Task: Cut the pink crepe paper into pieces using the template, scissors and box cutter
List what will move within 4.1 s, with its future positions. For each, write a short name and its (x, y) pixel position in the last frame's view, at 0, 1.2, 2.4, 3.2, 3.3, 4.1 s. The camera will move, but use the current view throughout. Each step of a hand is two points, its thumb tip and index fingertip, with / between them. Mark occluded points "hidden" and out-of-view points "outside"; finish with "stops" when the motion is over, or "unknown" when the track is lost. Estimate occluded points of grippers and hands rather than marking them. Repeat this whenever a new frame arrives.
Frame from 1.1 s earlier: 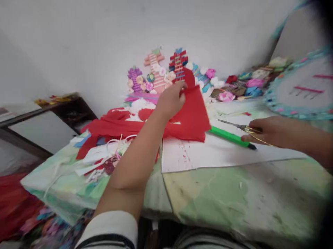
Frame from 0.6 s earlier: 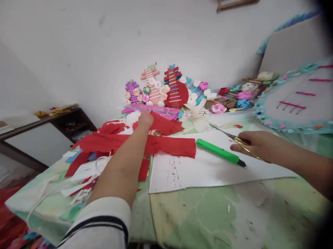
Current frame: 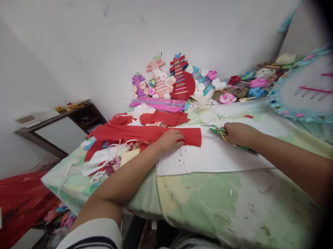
gold-handled scissors: (220, 131) (201, 125) (203, 123) (202, 123) (202, 123) (205, 120)
left hand: (185, 142)/(185, 142) (191, 144)/(190, 143) (186, 142)/(185, 145) (185, 143)/(185, 145) (185, 143)/(184, 145) (199, 146)/(197, 147)
right hand: (225, 136)/(227, 135) (204, 128)/(206, 125) (204, 127)/(206, 124) (204, 127)/(205, 124) (204, 127)/(206, 124) (207, 124)/(209, 124)

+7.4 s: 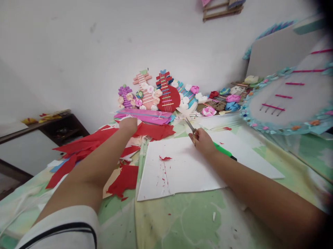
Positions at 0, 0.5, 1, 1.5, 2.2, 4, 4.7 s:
gold-handled scissors: (194, 131) (195, 130) (195, 129) (194, 131) (199, 128) (208, 125) (227, 151)
pink crepe paper sheet: (146, 115) (146, 115) (146, 113) (161, 109) (159, 100) (196, 155) (210, 188)
left hand: (143, 124)/(141, 121) (162, 124)/(161, 121) (162, 121)/(161, 118) (158, 103)/(155, 100) (153, 92)/(154, 94) (166, 129)/(166, 130) outside/(213, 194)
right hand: (190, 134)/(197, 137) (190, 134)/(197, 138) (190, 134)/(198, 138) (190, 135)/(197, 138) (191, 132)/(197, 135) (199, 143)/(205, 138) (220, 167)/(227, 164)

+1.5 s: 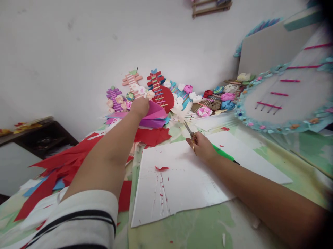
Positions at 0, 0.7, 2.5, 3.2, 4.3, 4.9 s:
gold-handled scissors: (191, 135) (197, 131) (208, 131) (232, 160) outside (315, 236)
pink crepe paper sheet: (154, 112) (151, 103) (196, 163) (218, 209) (205, 192) (187, 202)
left hand: (150, 106)/(147, 102) (143, 95)/(144, 97) (161, 134)/(161, 135) outside/(221, 213) (203, 165)/(204, 160) (143, 206)/(151, 198)
right hand: (187, 139)/(195, 143) (188, 137)/(194, 139) (199, 151)/(205, 145) (225, 179)/(232, 174) unknown

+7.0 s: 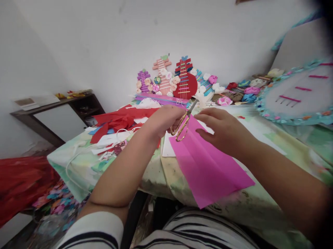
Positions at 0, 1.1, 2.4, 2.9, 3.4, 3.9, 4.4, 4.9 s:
gold-handled scissors: (186, 116) (189, 113) (173, 116) stops
pink crepe paper sheet: (204, 160) (207, 158) (201, 165) (199, 166) stops
left hand: (186, 116)/(176, 118) (181, 134)/(176, 138) (173, 136)/(174, 130) (173, 134)/(174, 137) stops
right hand: (199, 129)/(194, 121) (180, 82)/(181, 95) (167, 91)/(164, 105) (167, 95)/(164, 110) unknown

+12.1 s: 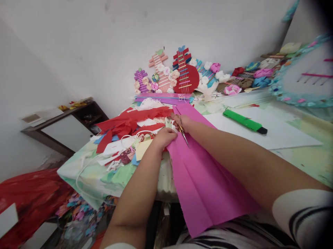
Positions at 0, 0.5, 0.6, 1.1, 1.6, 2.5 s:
gold-handled scissors: (182, 130) (183, 130) (183, 130) (182, 132) (185, 135) (185, 137)
right hand: (171, 113)/(171, 121) (173, 107)/(172, 120) (173, 108)/(171, 120) (171, 110)/(170, 123) (173, 112)/(174, 125) (172, 116)/(176, 127)

